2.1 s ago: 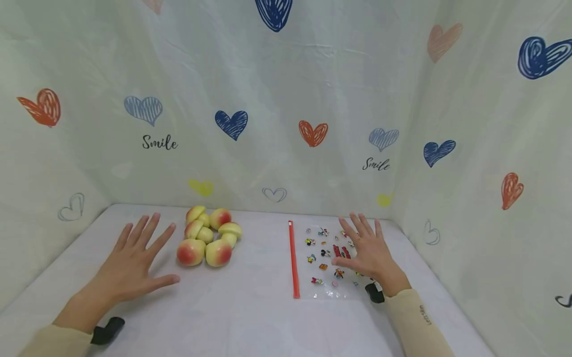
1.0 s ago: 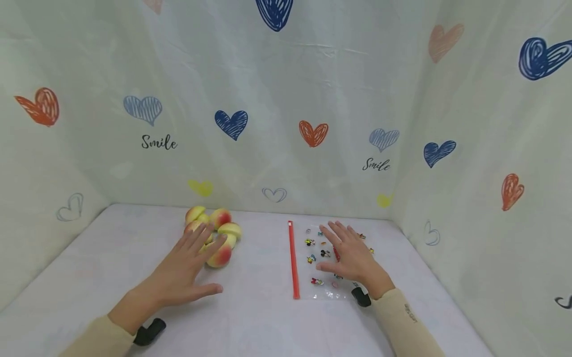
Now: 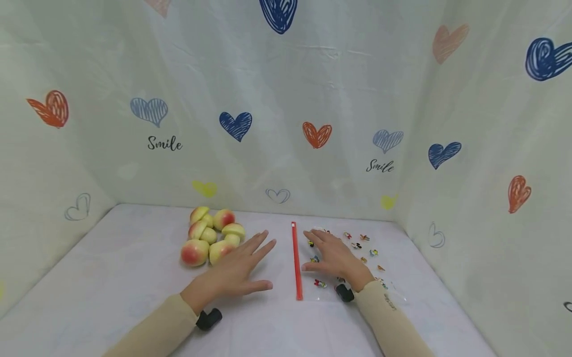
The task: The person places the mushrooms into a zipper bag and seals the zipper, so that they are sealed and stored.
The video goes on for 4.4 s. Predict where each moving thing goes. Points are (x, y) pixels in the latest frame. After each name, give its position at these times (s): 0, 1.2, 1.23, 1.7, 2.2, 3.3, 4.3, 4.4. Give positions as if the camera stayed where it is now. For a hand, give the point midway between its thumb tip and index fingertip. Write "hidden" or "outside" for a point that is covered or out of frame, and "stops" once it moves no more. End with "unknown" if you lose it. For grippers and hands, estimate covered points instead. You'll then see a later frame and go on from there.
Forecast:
left hand: (270, 265) (288, 263) (288, 263) (291, 261) (292, 260) stops

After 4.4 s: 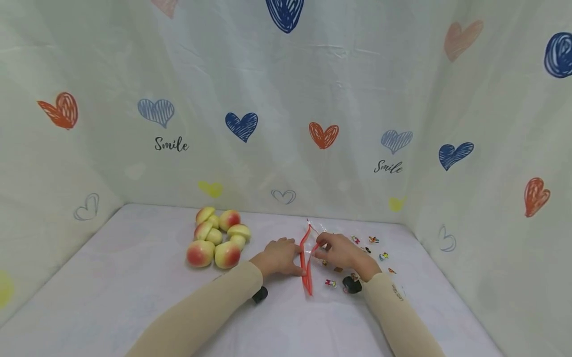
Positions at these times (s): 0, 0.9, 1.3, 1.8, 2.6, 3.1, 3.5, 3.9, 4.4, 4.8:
right hand: (312, 252) (307, 254) (309, 250) (318, 251) (315, 250) (327, 246) (325, 249) (320, 250) stops

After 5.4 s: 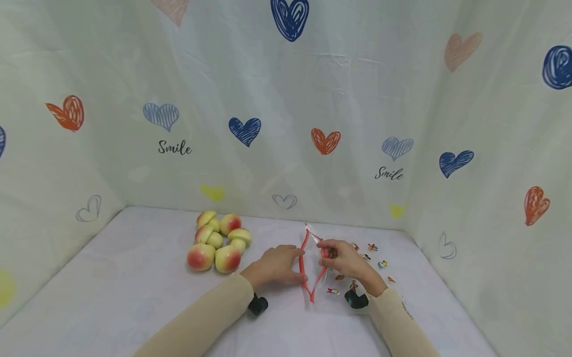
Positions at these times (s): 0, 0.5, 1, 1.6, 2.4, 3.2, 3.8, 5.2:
yellow toy mushroom with red-tipped cap: (228, 259) (228, 259) (228, 259) (228, 259) (229, 259) (229, 259) (228, 259) (244, 262)
left hand: (303, 268) (295, 271) (275, 267) (242, 254) (227, 257) (226, 262) (225, 261) (245, 266)

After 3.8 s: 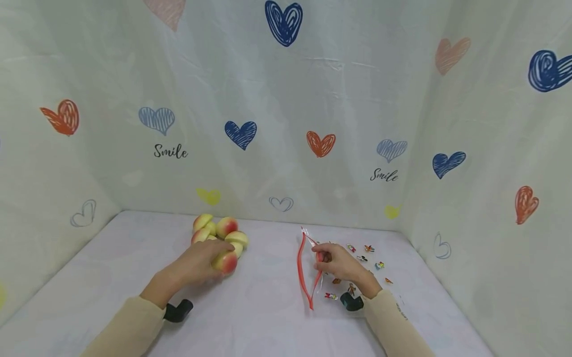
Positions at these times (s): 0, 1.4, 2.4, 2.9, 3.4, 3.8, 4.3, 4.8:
yellow toy mushroom with red-tipped cap: (225, 262) (240, 265) (247, 265) (261, 262) (281, 258) (289, 254) (294, 254) (298, 256)
left hand: (222, 263) (242, 268) (246, 268) (263, 266) (281, 259) (290, 255) (294, 257) (296, 260)

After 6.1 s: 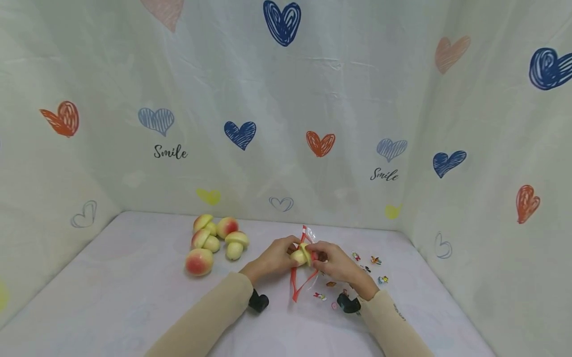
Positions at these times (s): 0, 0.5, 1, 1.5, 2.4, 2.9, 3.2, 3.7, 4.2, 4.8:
left hand: (298, 257) (301, 255) (299, 256) (300, 256) (291, 258) (278, 264) (270, 268) (245, 262) (223, 260) (208, 259)

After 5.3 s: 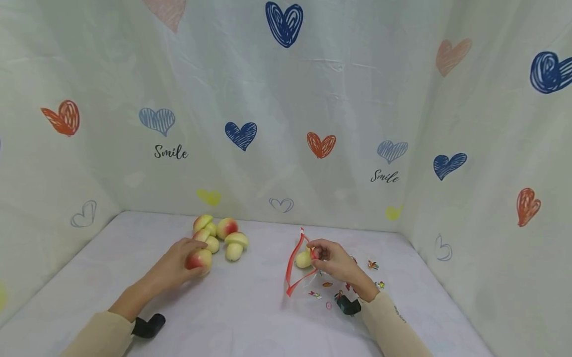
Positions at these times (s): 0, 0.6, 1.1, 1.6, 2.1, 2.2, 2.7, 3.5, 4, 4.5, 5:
yellow toy mushroom with red-tipped cap: (199, 262) (198, 263) (199, 263) (201, 263) (207, 264) (209, 264) (214, 264) (222, 268) (234, 269) (260, 264) (274, 261)
left hand: (200, 260) (198, 264) (198, 265) (200, 264) (208, 266) (209, 267) (215, 268) (222, 273) (235, 273) (260, 268) (275, 263)

